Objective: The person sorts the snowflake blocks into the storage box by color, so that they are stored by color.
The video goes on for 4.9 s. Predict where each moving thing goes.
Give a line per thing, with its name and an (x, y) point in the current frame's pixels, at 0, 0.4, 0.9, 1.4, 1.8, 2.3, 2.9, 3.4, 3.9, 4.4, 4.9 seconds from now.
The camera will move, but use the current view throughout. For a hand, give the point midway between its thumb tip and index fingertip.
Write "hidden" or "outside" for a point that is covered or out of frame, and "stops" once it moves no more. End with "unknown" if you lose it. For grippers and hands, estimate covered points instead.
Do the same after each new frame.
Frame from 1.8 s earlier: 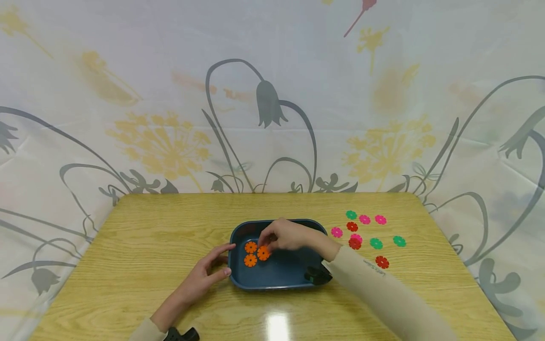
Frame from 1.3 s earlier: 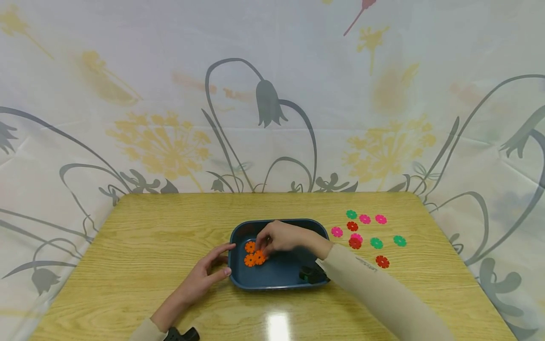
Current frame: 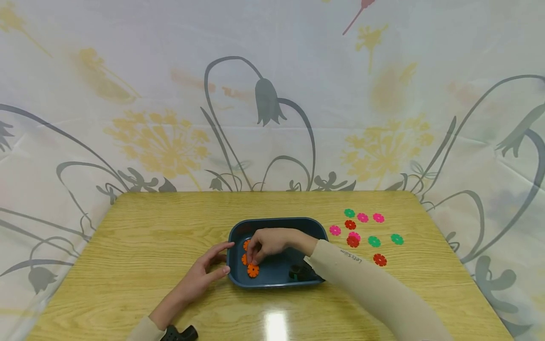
right hand: (254, 263) (253, 262) (253, 263) (253, 263) (260, 252) (279, 230) (320, 211) (342, 224) (350, 236) stops

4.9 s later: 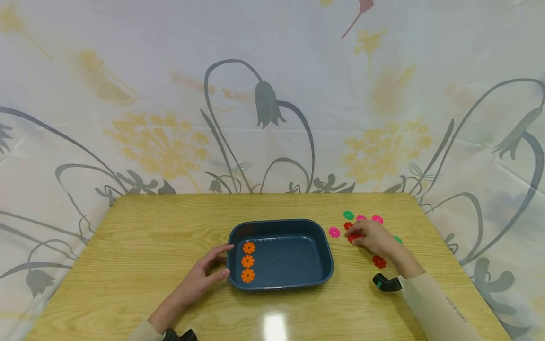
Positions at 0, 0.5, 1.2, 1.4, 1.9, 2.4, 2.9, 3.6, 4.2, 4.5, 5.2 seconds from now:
red snowflake block: (353, 240) (355, 238) (358, 240) (358, 241) (355, 235) (349, 227) (333, 230) (312, 236) (297, 241) (290, 240) (278, 242)
right hand: (350, 239) (351, 237) (356, 238) (357, 238) (355, 235) (349, 226) (334, 227) (313, 234) (298, 237) (291, 236) (279, 237)

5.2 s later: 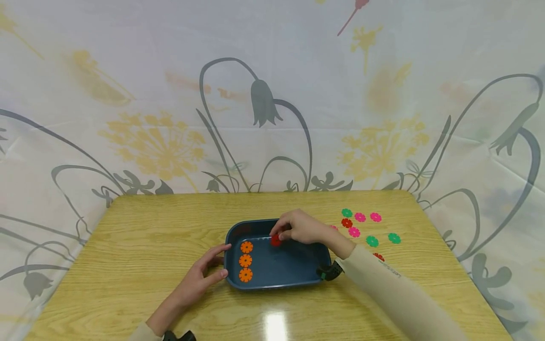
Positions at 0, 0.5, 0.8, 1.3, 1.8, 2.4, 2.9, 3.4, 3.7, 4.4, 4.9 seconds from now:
red snowflake block: (276, 241) (268, 244) (268, 253) (273, 253) (272, 254) (264, 252) (264, 252) (263, 252) (262, 251) stops
right hand: (277, 236) (272, 241) (270, 246) (272, 252) (273, 255) (265, 249) (264, 252) (264, 252) (264, 252) (265, 249) (268, 246)

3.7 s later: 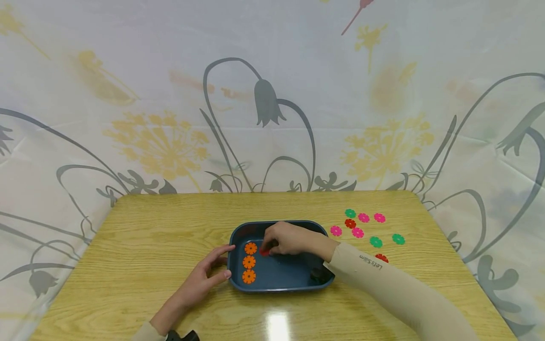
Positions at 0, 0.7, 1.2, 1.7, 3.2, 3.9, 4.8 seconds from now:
right hand: (267, 252) (267, 249) (271, 246) (282, 236) (361, 222) (350, 223) (349, 221)

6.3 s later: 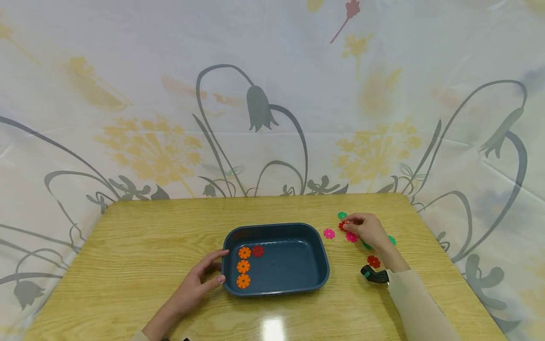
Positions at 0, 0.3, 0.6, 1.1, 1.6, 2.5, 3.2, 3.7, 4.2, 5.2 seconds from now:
red snowflake block: (344, 225) (344, 224) (341, 222) (332, 219) (317, 228) (294, 238) (277, 244) (267, 252) (264, 260) (262, 265)
right hand: (344, 223) (344, 222) (341, 220) (333, 216) (318, 224) (294, 233) (277, 239) (269, 246) (267, 254) (265, 258)

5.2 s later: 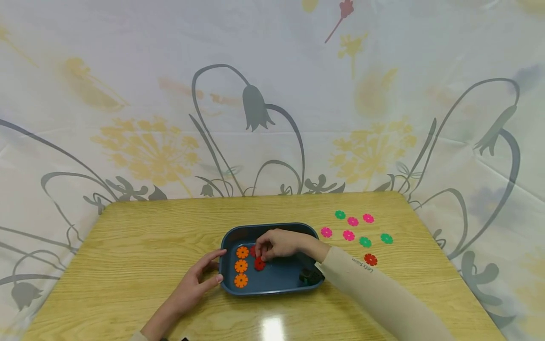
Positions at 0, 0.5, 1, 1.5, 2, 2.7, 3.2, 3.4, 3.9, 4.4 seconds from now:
right hand: (263, 257) (262, 260) (261, 262) (262, 263) (263, 260) (271, 245) (286, 236) (295, 233) (319, 229) (348, 234)

